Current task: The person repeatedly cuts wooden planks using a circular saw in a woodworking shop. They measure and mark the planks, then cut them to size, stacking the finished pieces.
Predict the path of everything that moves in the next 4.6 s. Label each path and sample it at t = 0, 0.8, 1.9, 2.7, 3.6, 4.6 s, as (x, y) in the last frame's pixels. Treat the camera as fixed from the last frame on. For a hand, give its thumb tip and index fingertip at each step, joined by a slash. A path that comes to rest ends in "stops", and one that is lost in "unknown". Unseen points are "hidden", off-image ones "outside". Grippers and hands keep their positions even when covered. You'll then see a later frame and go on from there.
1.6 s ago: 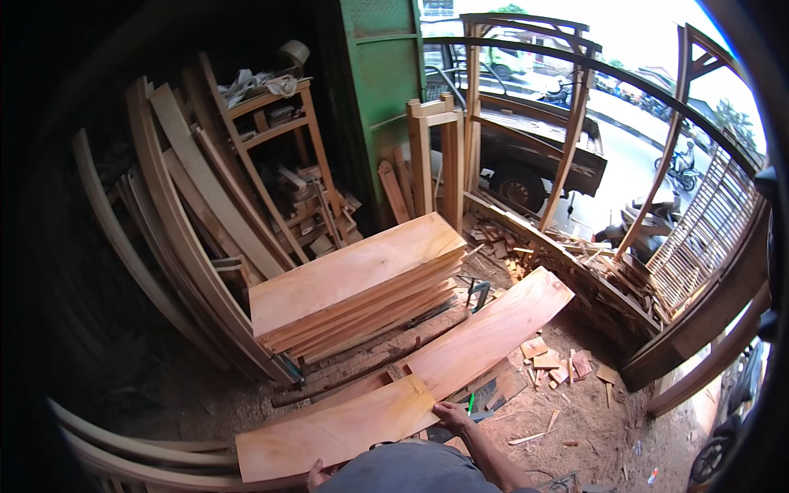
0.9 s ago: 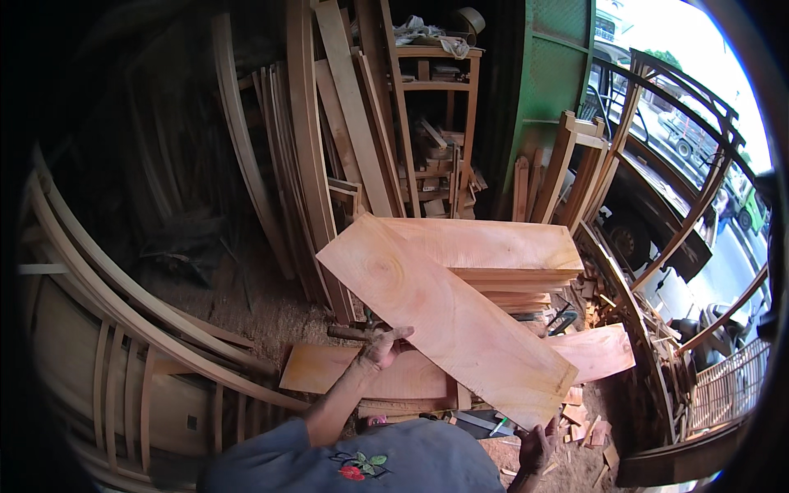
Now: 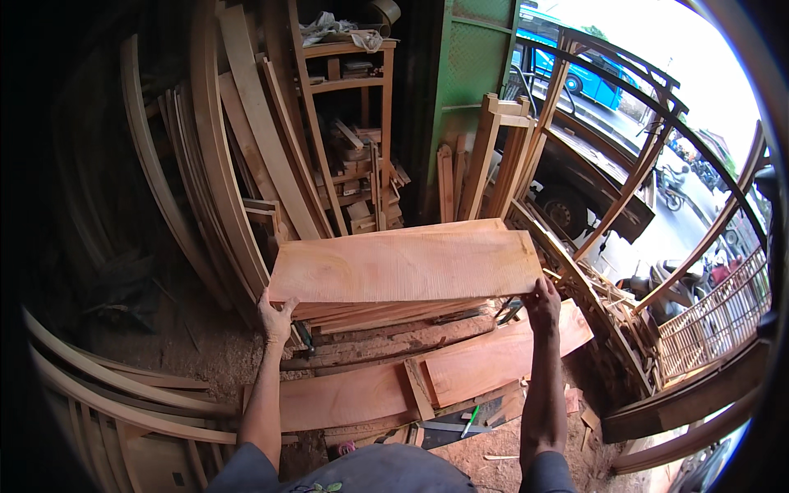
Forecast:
wooden plank with yellowish grain: (404, 267) (405, 245) stops
pinkish wooden plank: (505, 355) (505, 355) (518, 365) (392, 402) (381, 391) hidden
left hand: (298, 297)/(273, 281) (345, 382)/(330, 371) (425, 382)/(425, 387) (255, 412)/(257, 414) (273, 393)/(261, 388) unknown
right hand: (540, 282)/(535, 278) (455, 405)/(452, 411) (439, 404)/(437, 412) (441, 403)/(433, 402) (446, 448)/(439, 455) outside

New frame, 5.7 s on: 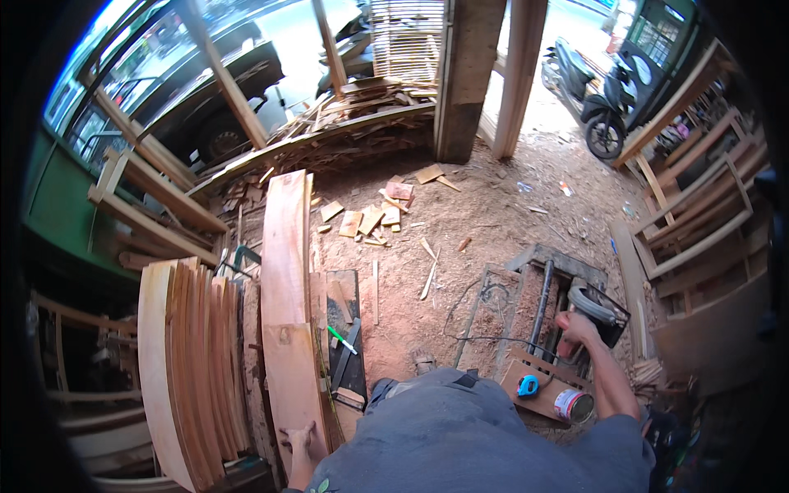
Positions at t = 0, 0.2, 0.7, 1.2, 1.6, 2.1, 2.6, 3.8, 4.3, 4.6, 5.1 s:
pinkish wooden plank: (296, 397) (299, 403) (301, 413) (305, 413) (301, 409) (301, 407) (301, 407) (298, 411) stops
circular saw: (589, 316) (579, 308) (415, 319) (305, 383) (289, 375) (295, 365) (295, 363) (291, 362) (290, 362) (286, 361) (278, 362)
left hand: (316, 421)/(277, 426) (319, 423)/(280, 430) (320, 420)/(282, 431) (323, 422)/(285, 433) (325, 426)/(286, 436) (323, 429)/(284, 438) (321, 434)/(283, 438) (325, 432)/(286, 440) (324, 435)/(286, 439) (324, 434)/(288, 440) (325, 445)/(291, 439)
right hand: (567, 339)/(568, 333) (574, 316)/(572, 307) (438, 336)/(428, 316) (340, 400)/(339, 388) (310, 413)/(324, 406) (307, 417)/(325, 405) (306, 415)/(327, 405) (305, 415)/(321, 405) (306, 414)/(323, 405) (300, 414)/(317, 405) (292, 413)/(311, 405)

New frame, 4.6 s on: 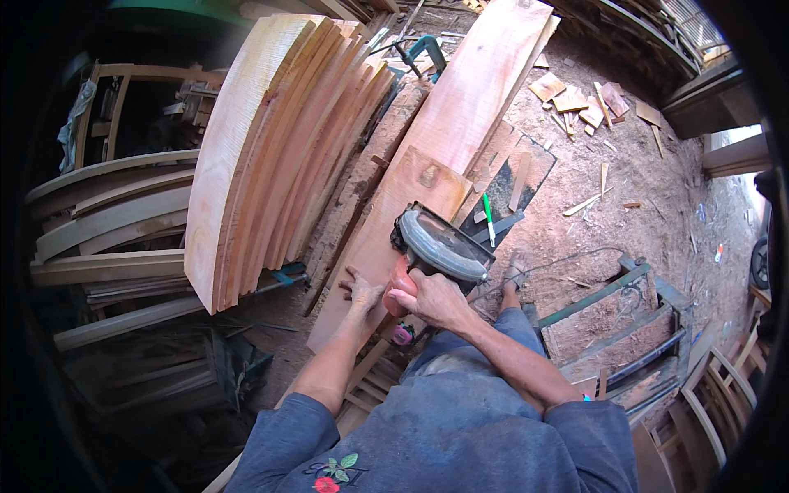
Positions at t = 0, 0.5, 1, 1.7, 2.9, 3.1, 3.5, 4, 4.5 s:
pinkish wooden plank: (375, 246) (374, 246) (370, 251) (358, 262) (347, 297) (345, 301) (345, 297) (376, 265) (378, 248)
circular saw: (436, 249) (420, 240) (408, 231) (389, 221) (366, 215) (358, 211) (336, 212) (480, 337) (679, 423)
left hand: (388, 285)/(346, 268) (380, 293)/(349, 268) (381, 287)/(347, 270) (381, 289)/(367, 270) (394, 282)/(360, 263) (392, 288)/(356, 271) (399, 284)/(364, 263) (398, 279)/(349, 262) (386, 270)/(340, 252)
right hand: (394, 295)/(418, 286) (385, 286)/(411, 281) (376, 279)/(402, 275) (360, 266)/(387, 262) (344, 252)/(371, 249) (337, 246)/(364, 243) (328, 237)/(355, 233) (507, 269)/(506, 274) (675, 374)/(668, 362)

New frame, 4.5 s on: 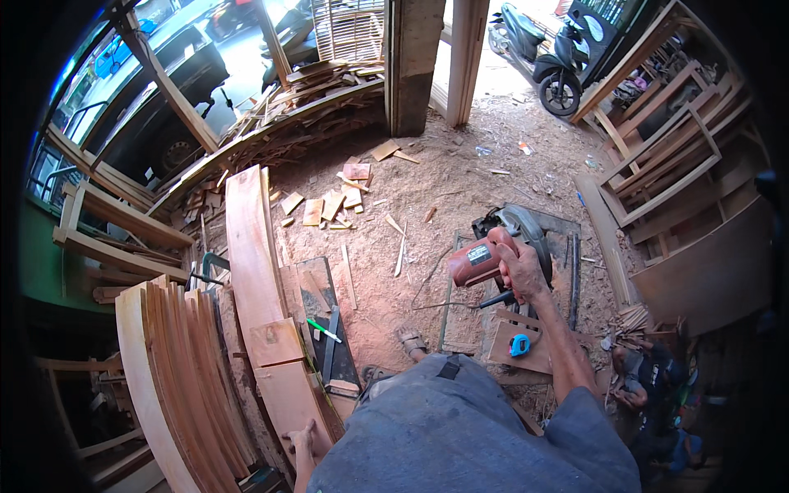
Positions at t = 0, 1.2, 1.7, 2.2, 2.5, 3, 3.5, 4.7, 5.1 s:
pinkish wooden plank: (296, 413) (291, 405) (307, 427) (320, 431) (324, 433) (325, 430) (321, 439) (211, 427) (205, 425)
circular saw: (505, 254) (554, 273) (542, 286) stops
square wood offcut: (274, 343) (274, 343) (274, 343) (281, 337) (283, 339) (291, 204) hidden hidden hidden
left hand: (313, 421)/(278, 436) (310, 422)/(274, 437) (322, 420)/(291, 435) (353, 463)/(357, 468) (352, 462)/(361, 459) (346, 463)/(350, 456) (348, 471)/(352, 462) (224, 488)/(221, 482) outside
right hand: (499, 246)/(493, 249) (528, 304)/(529, 301) (425, 335)/(430, 323) (301, 324)/(303, 319) (294, 320)/(299, 321) (306, 248)/(314, 251) (303, 363)/(309, 360) (267, 316)/(266, 309) (251, 319)/(243, 305)

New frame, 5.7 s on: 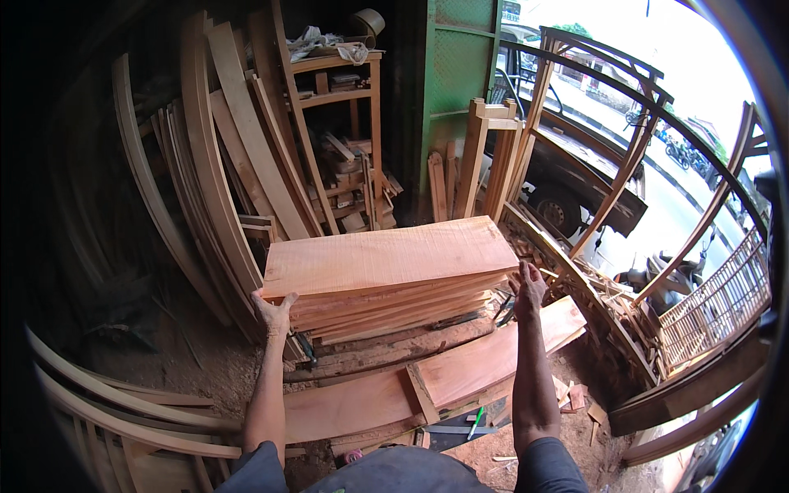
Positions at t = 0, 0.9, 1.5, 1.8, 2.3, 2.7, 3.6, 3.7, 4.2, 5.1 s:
narrow wooden strip: (422, 393) (422, 393) (431, 382) (523, 400) (502, 459) outside outside outside outside (473, 486)
long wooden board: (444, 381) (444, 381) (444, 381) (444, 381) (444, 381) (479, 363) (504, 355) (504, 355) (510, 368) (453, 389)
long wooden board: (571, 338) (571, 338) (571, 338) (571, 338) (571, 338) (571, 338) (571, 336) (571, 337) (581, 354) (577, 356)
left hand: (297, 293)/(267, 289) (292, 348)/(273, 341) (351, 450)/(346, 451) (343, 443)/(340, 446) (397, 407)/(391, 408) (464, 366)/(455, 357) (503, 347)/(494, 326) (503, 347)/(494, 326) (512, 364)/(504, 345) (368, 400)/(351, 382)
right hand: (522, 264)/(524, 262) (434, 385)/(447, 373) (426, 410)/(428, 408) (499, 414)/(500, 413) (481, 475)/(480, 472) outside outside outside outside outside

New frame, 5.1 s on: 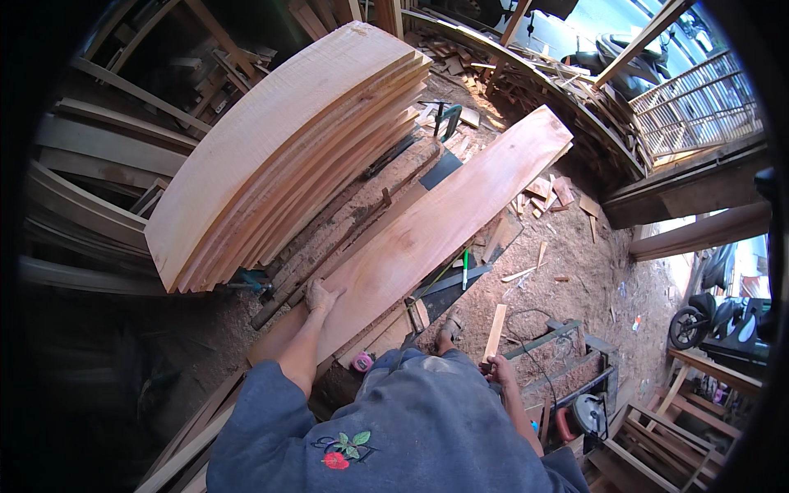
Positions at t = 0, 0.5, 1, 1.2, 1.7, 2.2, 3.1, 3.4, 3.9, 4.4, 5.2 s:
narrow wooden strip: (494, 334) (484, 323) (441, 284) (446, 288) (484, 311) (450, 310) (424, 294) stops
long wooden board: (425, 234) (393, 257) (387, 273) (390, 273) (402, 263) (392, 272) (402, 269) (402, 269) (415, 284) stops
left hand: (344, 290)/(320, 280) (345, 298)/(320, 287) (308, 365)/(318, 371) (299, 361)/(309, 354) (295, 371)/(303, 369) (282, 378)/(283, 374) (297, 378)/(300, 374) (302, 374)/(310, 371) (376, 369)/(380, 374) unknown
right hand: (489, 357)/(488, 359) (478, 352)/(478, 347) (454, 318)/(452, 311) (458, 319)/(456, 316) (488, 342)/(486, 335) (468, 337)/(475, 320) (450, 315)/(459, 301) (456, 327)/(463, 321) (458, 318)/(462, 317) (493, 341)/(491, 342) (489, 348)/(491, 351)

